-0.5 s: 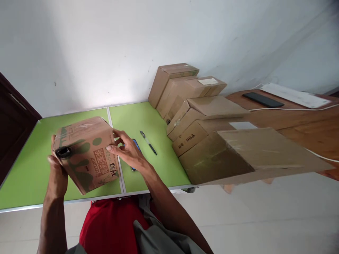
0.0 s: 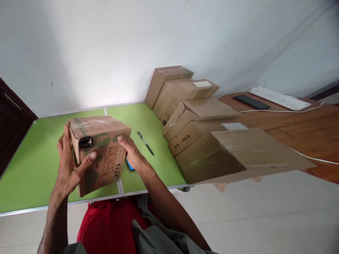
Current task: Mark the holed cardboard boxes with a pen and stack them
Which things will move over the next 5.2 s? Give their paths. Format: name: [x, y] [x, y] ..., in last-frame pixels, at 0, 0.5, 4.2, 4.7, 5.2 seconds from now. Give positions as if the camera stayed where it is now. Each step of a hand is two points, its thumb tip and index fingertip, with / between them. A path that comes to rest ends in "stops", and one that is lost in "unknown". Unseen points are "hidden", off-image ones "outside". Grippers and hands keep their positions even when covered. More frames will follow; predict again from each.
cardboard box with green coconut print: [98, 154] [105, 159] hidden [87, 161] [88, 163]
pen: [145, 143] [145, 143] [186, 131] [157, 140] [153, 147]
smartphone: [130, 164] [130, 164] [130, 164] [130, 164] [138, 150]
left hand: [95, 153]/[67, 123] [98, 148]/[83, 124] unknown

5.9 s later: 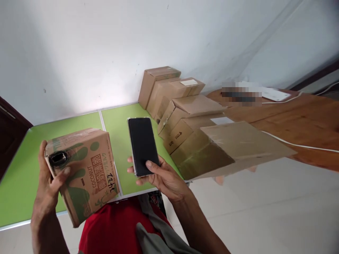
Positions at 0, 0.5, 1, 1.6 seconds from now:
cardboard box with green coconut print: [83, 173] [79, 179] [74, 185] [81, 173]
smartphone: [144, 146] [67, 175] [95, 169] [137, 155]
right hand: [143, 162]/[137, 156] [78, 213]/[62, 183] [104, 188]/[88, 174] [135, 155]/[138, 160]

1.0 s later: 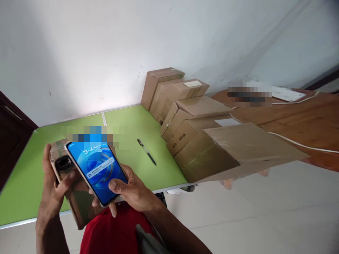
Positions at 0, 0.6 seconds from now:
cardboard box with green coconut print: [77, 185] [84, 173]
smartphone: [97, 169] [140, 157]
right hand: [105, 188]/[90, 174] [137, 156]/[140, 161]

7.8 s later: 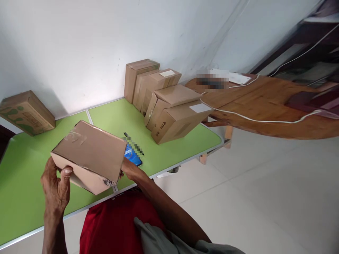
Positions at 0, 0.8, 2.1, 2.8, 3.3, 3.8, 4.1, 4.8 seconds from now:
plain taped cardboard box with corner hole: [90, 155] [84, 170] [84, 161] [88, 161] [86, 161] stops
pen: [134, 143] [134, 143] [134, 143] [134, 141] [132, 144] [143, 132] [134, 143] [118, 147]
left hand: [69, 165]/[67, 158] [66, 167]/[60, 168] [81, 157]/[65, 149] [91, 150]/[73, 144] [98, 155]/[75, 142] [99, 157]/[74, 144] [98, 153]/[76, 143] [95, 154]/[75, 145]

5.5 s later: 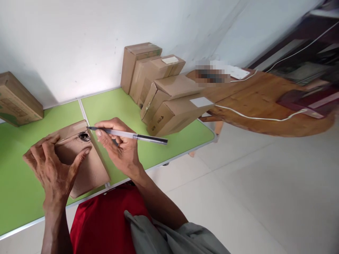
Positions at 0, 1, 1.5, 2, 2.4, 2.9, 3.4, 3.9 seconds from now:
plain taped cardboard box with corner hole: [74, 159] [72, 159] [73, 159] [69, 161] [70, 161] [57, 160] [72, 159] [72, 160]
pen: [128, 135] [133, 137] stops
smartphone: [121, 147] [121, 147] [121, 147] [119, 148] [127, 147] [85, 158] [110, 146] [119, 148]
left hand: [89, 149]/[60, 136] [82, 151]/[58, 134] [82, 153]/[59, 139] [81, 153]/[54, 139] [81, 153]/[55, 139] [72, 154]/[58, 144] [80, 150]/[55, 138] [80, 151]/[55, 139]
right hand: [97, 132]/[93, 130] [136, 142]/[137, 144] [125, 149]/[131, 146] [118, 160]/[124, 149] [130, 159]/[127, 152] [88, 188]/[85, 155] [109, 159]/[108, 145] [118, 149]/[123, 151]

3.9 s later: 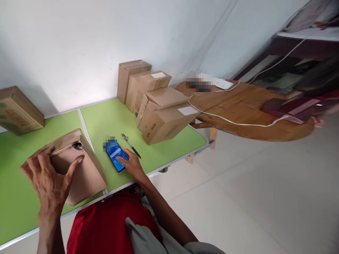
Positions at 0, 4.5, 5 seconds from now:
cardboard box with white label and round hole: [168, 123] [163, 139] [121, 142]
smartphone: [117, 155] [127, 138] [127, 138]
right hand: [116, 157]/[121, 158] [229, 128]/[194, 127] [165, 142]/[156, 131]

